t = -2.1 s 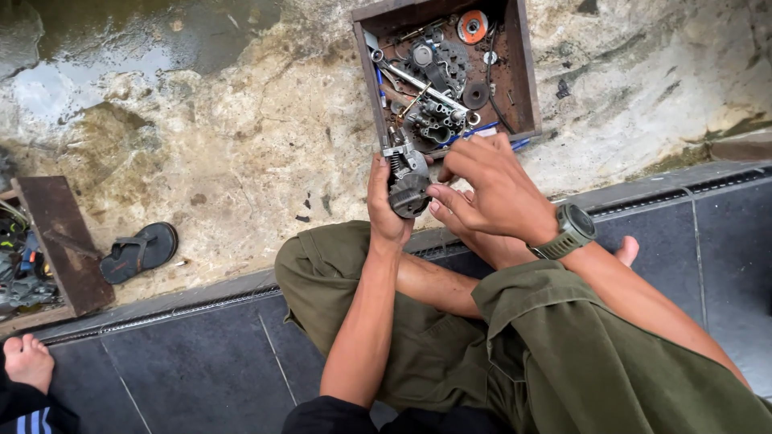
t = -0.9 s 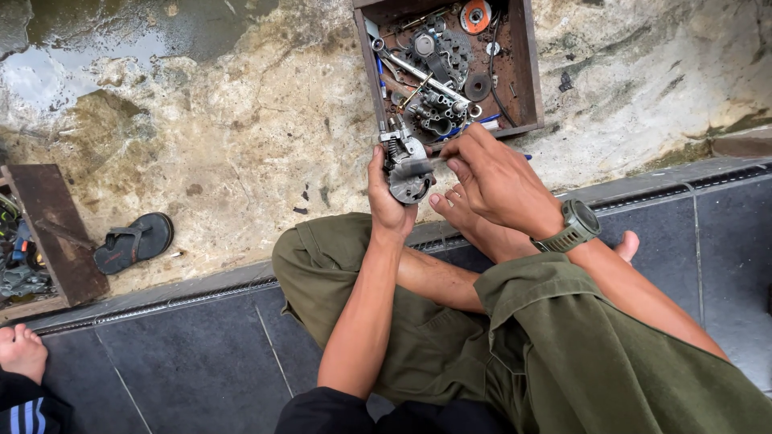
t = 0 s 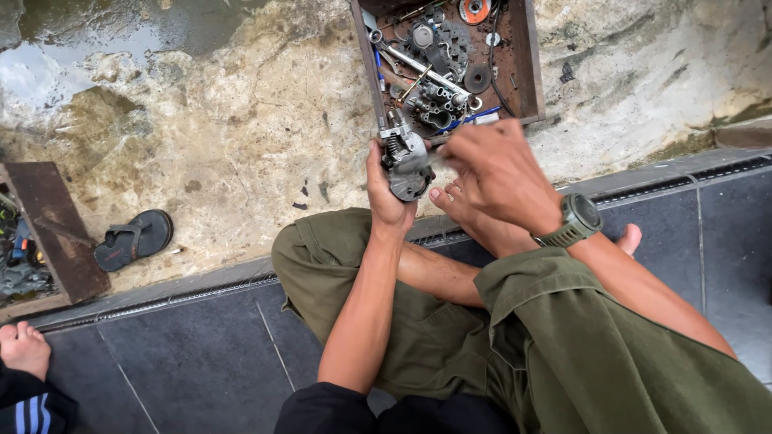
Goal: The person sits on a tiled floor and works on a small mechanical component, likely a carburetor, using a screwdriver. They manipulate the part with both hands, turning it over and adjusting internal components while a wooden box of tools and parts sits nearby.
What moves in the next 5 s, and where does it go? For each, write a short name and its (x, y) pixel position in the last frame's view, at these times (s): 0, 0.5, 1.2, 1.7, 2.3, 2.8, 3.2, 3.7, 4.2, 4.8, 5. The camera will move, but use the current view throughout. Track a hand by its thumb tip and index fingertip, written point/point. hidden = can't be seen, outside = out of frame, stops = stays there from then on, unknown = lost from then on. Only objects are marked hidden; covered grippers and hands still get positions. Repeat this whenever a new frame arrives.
blue-handled toothbrush: (456, 152) (466, 133) (461, 132) (459, 131) (461, 127) (464, 127) (471, 122) (471, 123) (464, 130) stops
left hand: (372, 142)/(404, 135) (377, 146)/(396, 141) (379, 145)/(390, 138) (383, 150)/(392, 143) (385, 153)/(389, 153) (388, 150)/(390, 150) (392, 147)/(396, 146) (397, 148)/(408, 127) (389, 149)/(389, 140) stops
right hand: (447, 162)/(448, 165) (431, 185)/(440, 147) (433, 187)/(436, 148) (437, 183)/(436, 146) (435, 183)/(435, 146) (435, 179)/(436, 146) (446, 150)/(437, 141) (445, 151)/(440, 144) (438, 168)/(437, 150) (445, 164)/(441, 147) (454, 158)/(444, 146)

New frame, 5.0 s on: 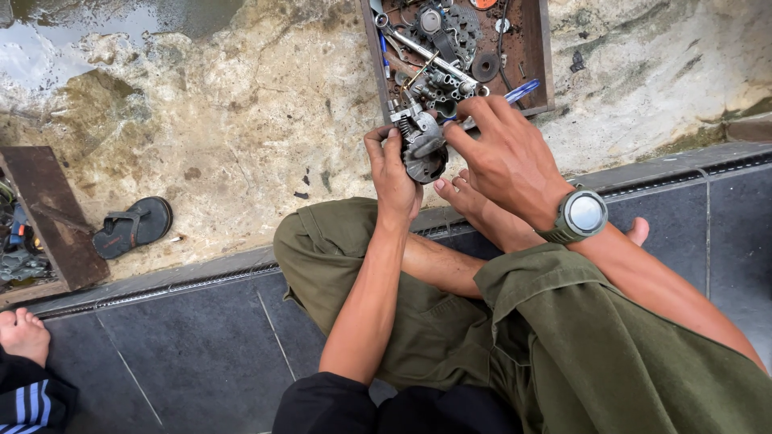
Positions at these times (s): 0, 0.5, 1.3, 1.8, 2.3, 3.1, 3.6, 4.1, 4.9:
blue-handled toothbrush: (474, 118) (474, 121) (483, 113) (490, 107) (491, 109) (480, 121) (477, 123) stops
right hand: (461, 145)/(452, 133) (459, 167)/(448, 137) (455, 143)/(450, 133) (457, 136)/(457, 132) (457, 138)/(457, 133) (450, 146)/(451, 149) (449, 148)/(453, 153) (452, 144)/(457, 152) (447, 153)/(452, 159)

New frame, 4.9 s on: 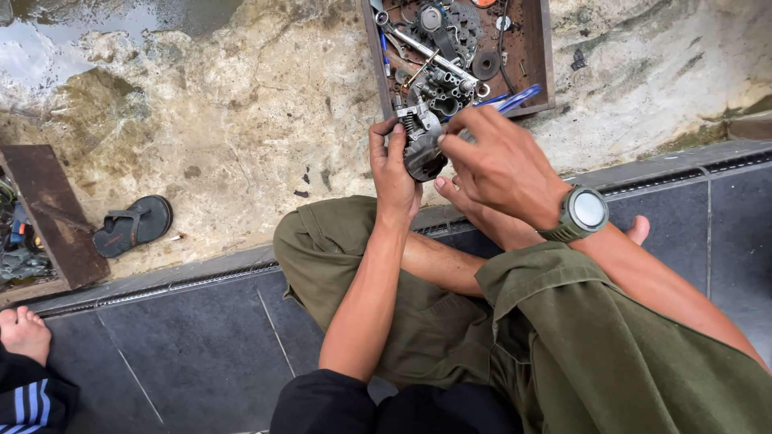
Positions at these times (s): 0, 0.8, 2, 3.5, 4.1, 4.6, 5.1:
grey metal carburetor part: (422, 143) (416, 142) (413, 141) (418, 163) (419, 166) (421, 166) (427, 165)
blue-handled toothbrush: (473, 124) (470, 130) (475, 124) (486, 103) (489, 102) (486, 107) (489, 109)
left hand: (395, 130)/(394, 125) (389, 128)/(392, 119) (390, 125)/(395, 112) (399, 140)/(420, 125) (403, 143)/(423, 131) (405, 141)/(422, 127) (409, 138)/(428, 127)
right hand: (446, 151)/(451, 158) (441, 163)/(448, 154) (455, 152)/(455, 147) (485, 105)/(477, 101) (483, 107)/(476, 109) (485, 121)/(471, 118) (488, 112)/(481, 115)

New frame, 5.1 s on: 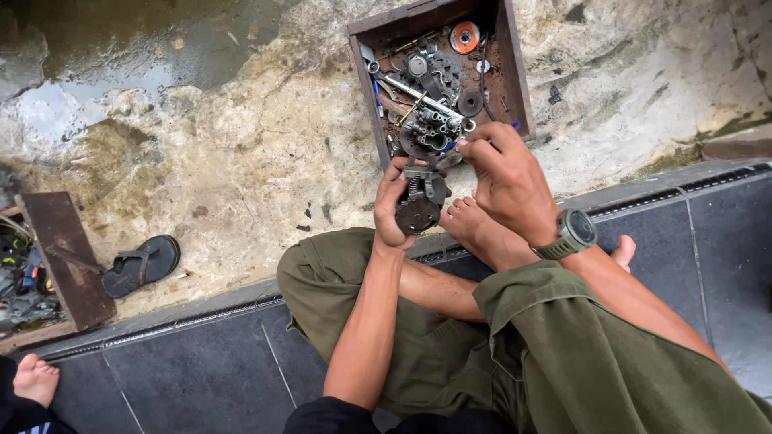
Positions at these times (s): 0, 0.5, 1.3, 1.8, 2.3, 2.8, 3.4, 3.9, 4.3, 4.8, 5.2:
grey metal carburetor part: (420, 199) (418, 200) (417, 199) (415, 196) (418, 196) (418, 189) (422, 183) stops
blue-handled toothbrush: (470, 147) (472, 145) (461, 149) (465, 147) (460, 148) (464, 143) (466, 145) (462, 169) (463, 179) (458, 183) (459, 186)
left hand: (401, 175)/(419, 164) (403, 176)/(422, 166) (396, 175)/(410, 165) (398, 175)/(414, 164) (392, 171)/(419, 159) (395, 174)/(419, 152) (402, 174)/(411, 162) (398, 166)/(405, 158) (388, 164)/(396, 166) (394, 161)/(401, 166) (394, 163)/(400, 170)
right hand: (469, 150)/(464, 153) (470, 149)/(468, 154) (457, 156)/(454, 158) (466, 152)/(464, 153) (459, 154)/(453, 155) (471, 148)/(465, 145) (470, 146)/(465, 143) (454, 173)/(446, 159) (421, 208)/(432, 157) (421, 214)/(428, 167) (422, 217)/(425, 169)

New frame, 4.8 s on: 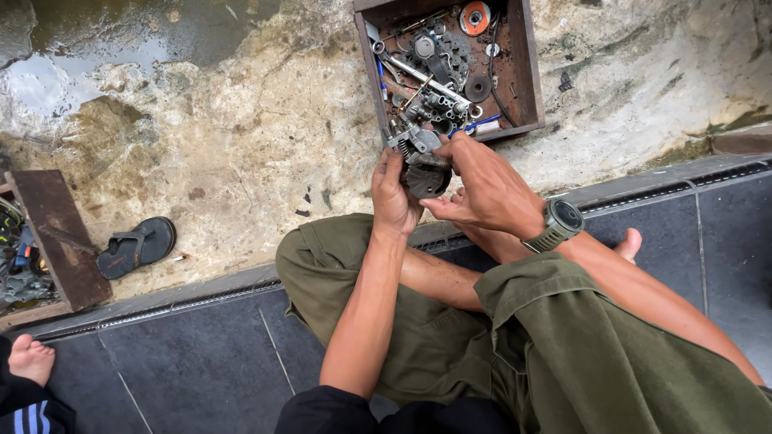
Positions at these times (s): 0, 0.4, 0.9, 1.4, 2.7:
blue-handled toothbrush: (466, 170) (466, 172) (466, 173) (481, 153) (475, 148)
right hand: (426, 200)/(435, 153) (427, 204)/(432, 154) (429, 204)/(432, 157) (462, 156)/(459, 143) (446, 166)/(454, 168)

